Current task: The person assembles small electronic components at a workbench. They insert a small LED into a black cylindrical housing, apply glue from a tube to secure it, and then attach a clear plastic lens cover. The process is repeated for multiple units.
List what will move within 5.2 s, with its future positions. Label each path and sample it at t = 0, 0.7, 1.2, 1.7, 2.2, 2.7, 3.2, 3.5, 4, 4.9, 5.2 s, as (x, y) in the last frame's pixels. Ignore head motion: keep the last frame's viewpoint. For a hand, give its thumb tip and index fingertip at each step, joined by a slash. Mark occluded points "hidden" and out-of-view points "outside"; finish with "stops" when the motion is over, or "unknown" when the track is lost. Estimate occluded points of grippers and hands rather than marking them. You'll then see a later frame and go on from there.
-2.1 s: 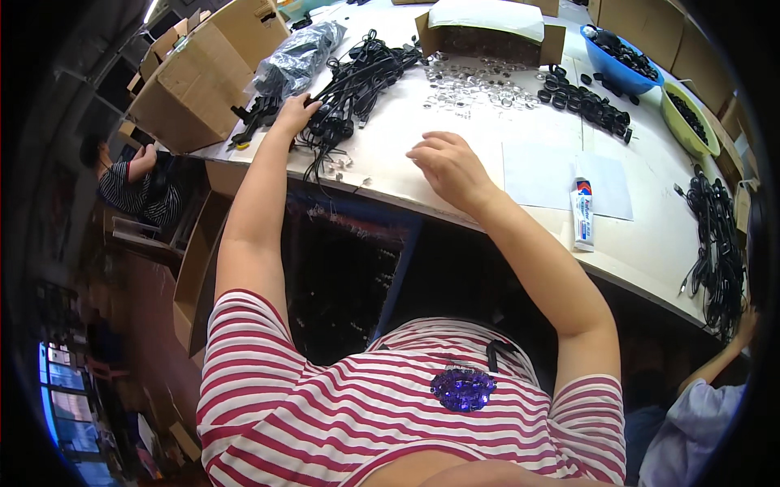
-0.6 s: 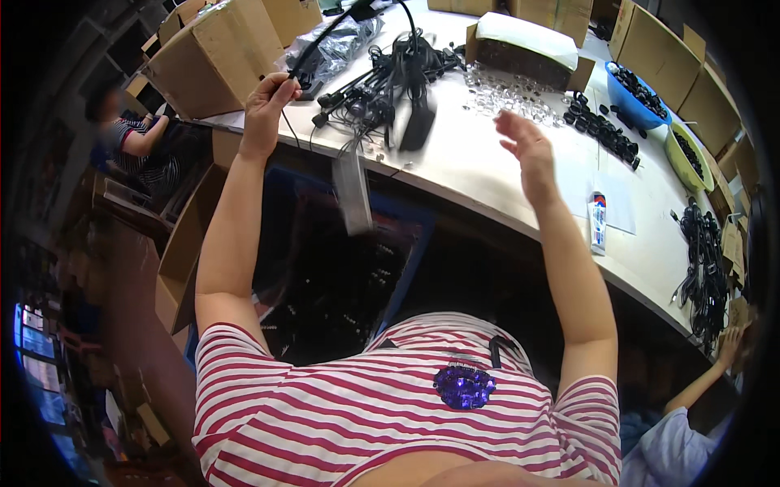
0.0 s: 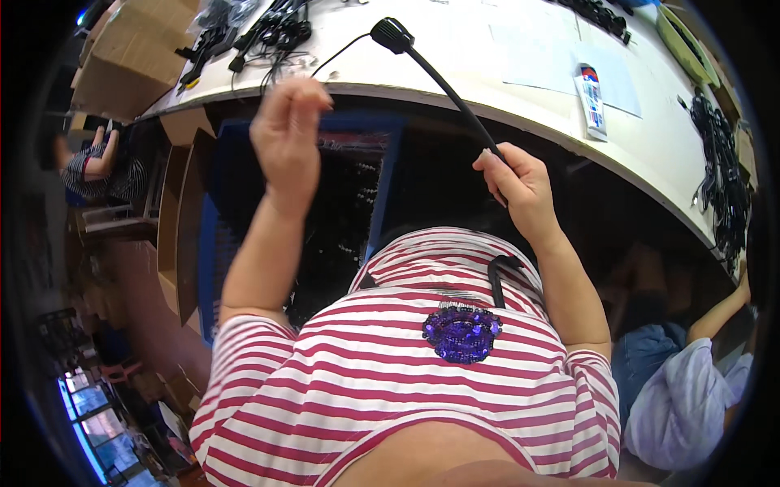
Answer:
black gooseneck LED lamp with cable: (427, 68) (441, 117) (293, 79) (377, 103) (474, 171) (512, 169) (515, 181) (512, 188) (504, 194) (507, 210) (497, 211)
left hand: (328, 92)/(340, 82) (383, 84)/(418, 56) (256, 84)/(283, 37) (377, 112)/(392, 75) (497, 186)/(495, 147) (467, 150)/(475, 138) (487, 177)/(498, 151) (493, 199)/(502, 168) (489, 206)/(491, 182) (491, 203)/(490, 198) (490, 196)/(488, 198)
right hand: (485, 160)/(479, 172) (499, 202)/(490, 201) (502, 203)/(501, 200) (498, 197)/(500, 175) (467, 144)/(461, 134) (525, 173)/(515, 175) (529, 185)/(526, 181) (528, 190)/(523, 192) (520, 201)/(514, 195) (512, 218)/(516, 211) (510, 216)/(515, 209)

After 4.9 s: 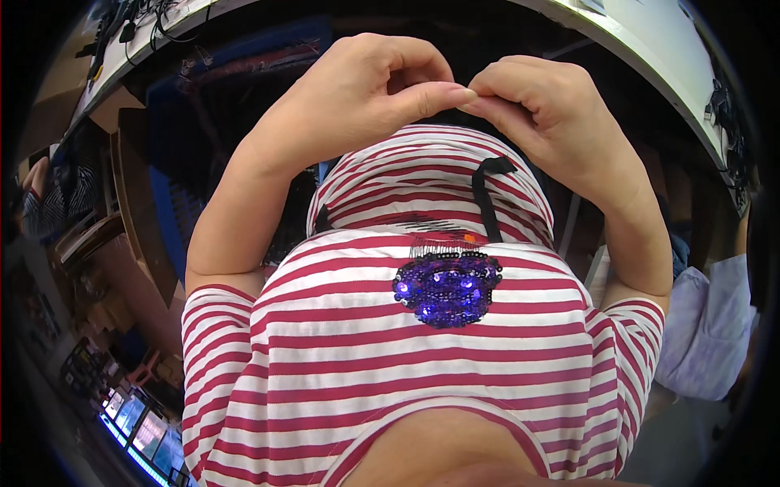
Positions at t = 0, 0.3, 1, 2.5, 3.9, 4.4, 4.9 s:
black gooseneck LED lamp with cable: (470, 95) (456, 98) (432, 101) (458, 127) (463, 115) (469, 97) (464, 80)
left hand: (444, 87)/(444, 82) (440, 77)/(440, 81) (413, 92)/(422, 90) (443, 131)/(437, 128) (450, 117)/(446, 117) (458, 99)/(454, 103) (448, 72)/(454, 83)
right hand: (479, 105)/(484, 95) (476, 103)/(481, 92) (458, 106)/(464, 96) (475, 127)/(479, 131) (480, 113)/(475, 102) (486, 111)/(489, 97) (482, 103)/(474, 95)

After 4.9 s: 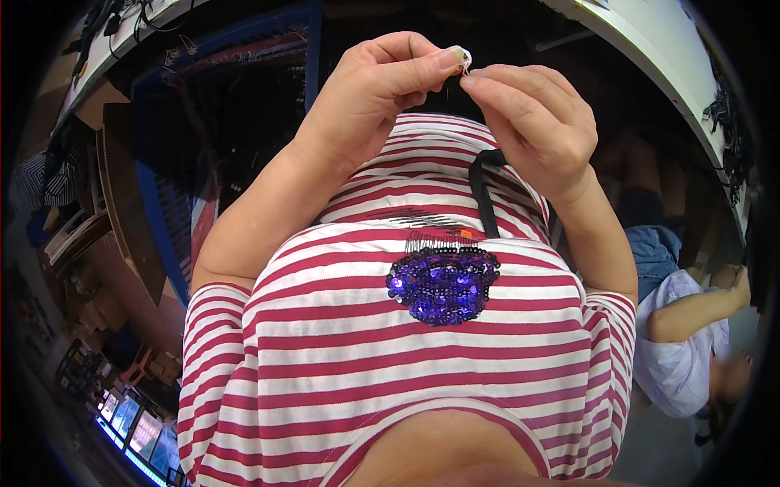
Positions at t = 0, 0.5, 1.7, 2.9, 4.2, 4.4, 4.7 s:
black gooseneck LED lamp with cable: (464, 66) (453, 65) outside (426, 36) (431, 36) (421, 19) (408, 31)
white glue tube: hidden outside outside (493, 65) (559, 79) (656, 102) (655, 135)
left hand: (448, 57)/(453, 69) (445, 67)/(441, 75) outside (494, 58)/(483, 45) (486, 79)/(458, 2) (466, 64)/(453, 11) (454, 30)/(438, 56)
right hand: (482, 91)/(475, 82) (475, 82)/(467, 66) unknown

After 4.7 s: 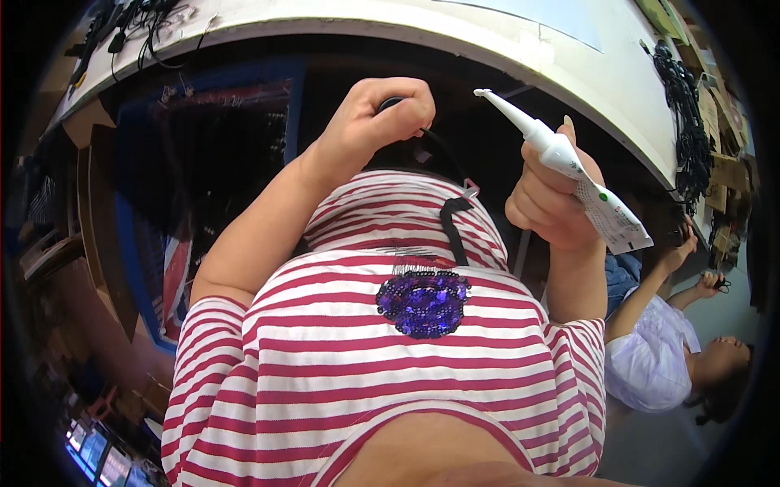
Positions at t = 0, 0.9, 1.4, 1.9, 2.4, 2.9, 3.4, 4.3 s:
black gooseneck LED lamp with cable: (395, 110) (411, 119) (410, 121) (411, 113) (425, 101) (413, 79) (416, 75) (398, 69)
white glue tube: (589, 192) (539, 188) (503, 202) (517, 188) (561, 108) (546, 35) stops
left hand: (434, 115)/(416, 130) (420, 141)/(438, 131) (431, 146)/(434, 131) (435, 138)/(441, 124) (442, 132)/(445, 91) (435, 111)/(451, 61) (473, 103)/(458, 11) (454, 88)/outside
right hand: (562, 115)/(571, 183) (499, 125)/(512, 182) (464, 140)/(451, 170) (464, 133)/(455, 164) (566, 42)/(547, 63) (540, 10)/(545, 23) (396, 147)/(388, 139) (405, 162)/(399, 149)

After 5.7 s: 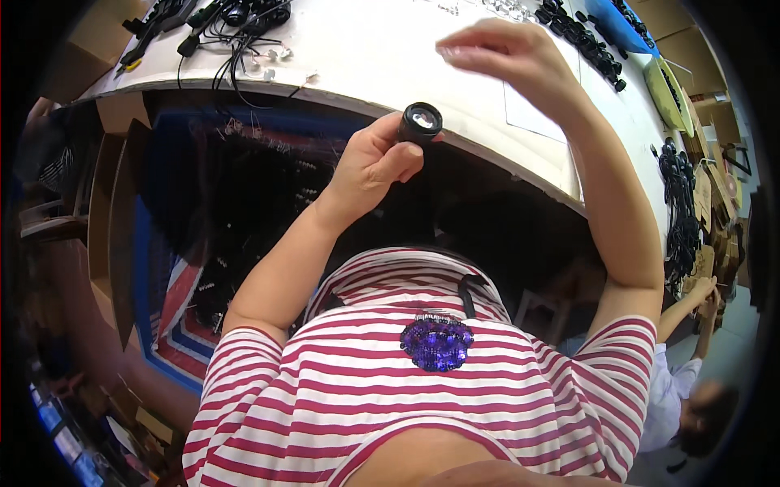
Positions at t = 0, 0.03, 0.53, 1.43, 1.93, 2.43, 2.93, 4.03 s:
black gooseneck LED lamp with cable: (420, 123) (426, 126) (482, 167) (468, 161) (494, 195) (501, 220) (508, 229) (510, 231)
clear plastic lens: (446, 54) (455, 71) (498, 165) (471, 155) (504, 192) hidden hidden hidden
black ring cap: hidden hidden hidden (597, 107) (566, 177) (521, 224) (530, 236) (529, 234)
left hand: (424, 143)/(440, 135) (428, 147)/(443, 139) (483, 182)/(484, 170) (480, 187)/(478, 168) (486, 218)/(502, 202) (504, 245)/(507, 231) (511, 254)/(509, 240) (509, 256)/(511, 240)
right hand: (451, 55)/(443, 44) (460, 79)/(450, 62) (518, 169)/(503, 123) (594, 113)/(599, 103) (568, 195)/(572, 158) (524, 245)/(530, 207) (524, 261)/(530, 216) (522, 256)/(531, 216)

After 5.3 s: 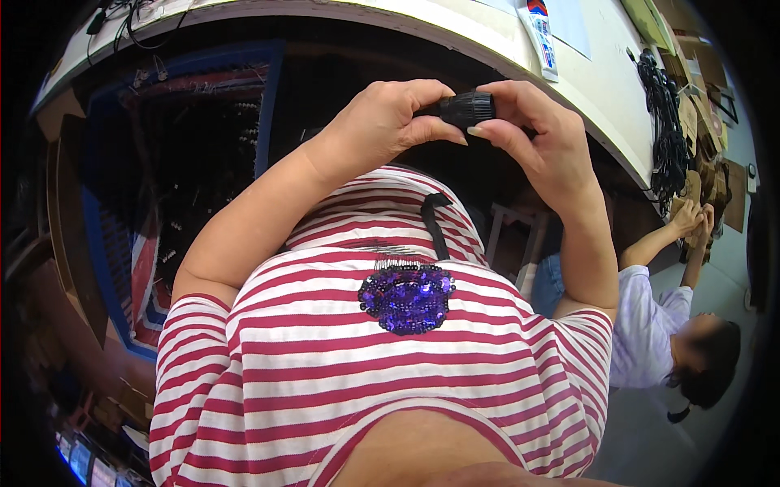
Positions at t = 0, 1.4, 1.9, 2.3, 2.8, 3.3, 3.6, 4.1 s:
black gooseneck LED lamp with cable: (453, 110) (674, 239) (674, 147) (670, 119) (666, 102) (675, 101) (685, 100) (685, 100)
black ring cap: (481, 108) (667, 259) hidden hidden hidden hidden hidden hidden
left hand: (459, 138)/(452, 116) outside (405, 42)/(428, 37) (405, 33)/(430, 39) (393, 51)/(413, 54) (411, 89)/(424, 74) outside unknown
right hand: (476, 124)/(489, 100) (693, 206)/(645, 169) unknown

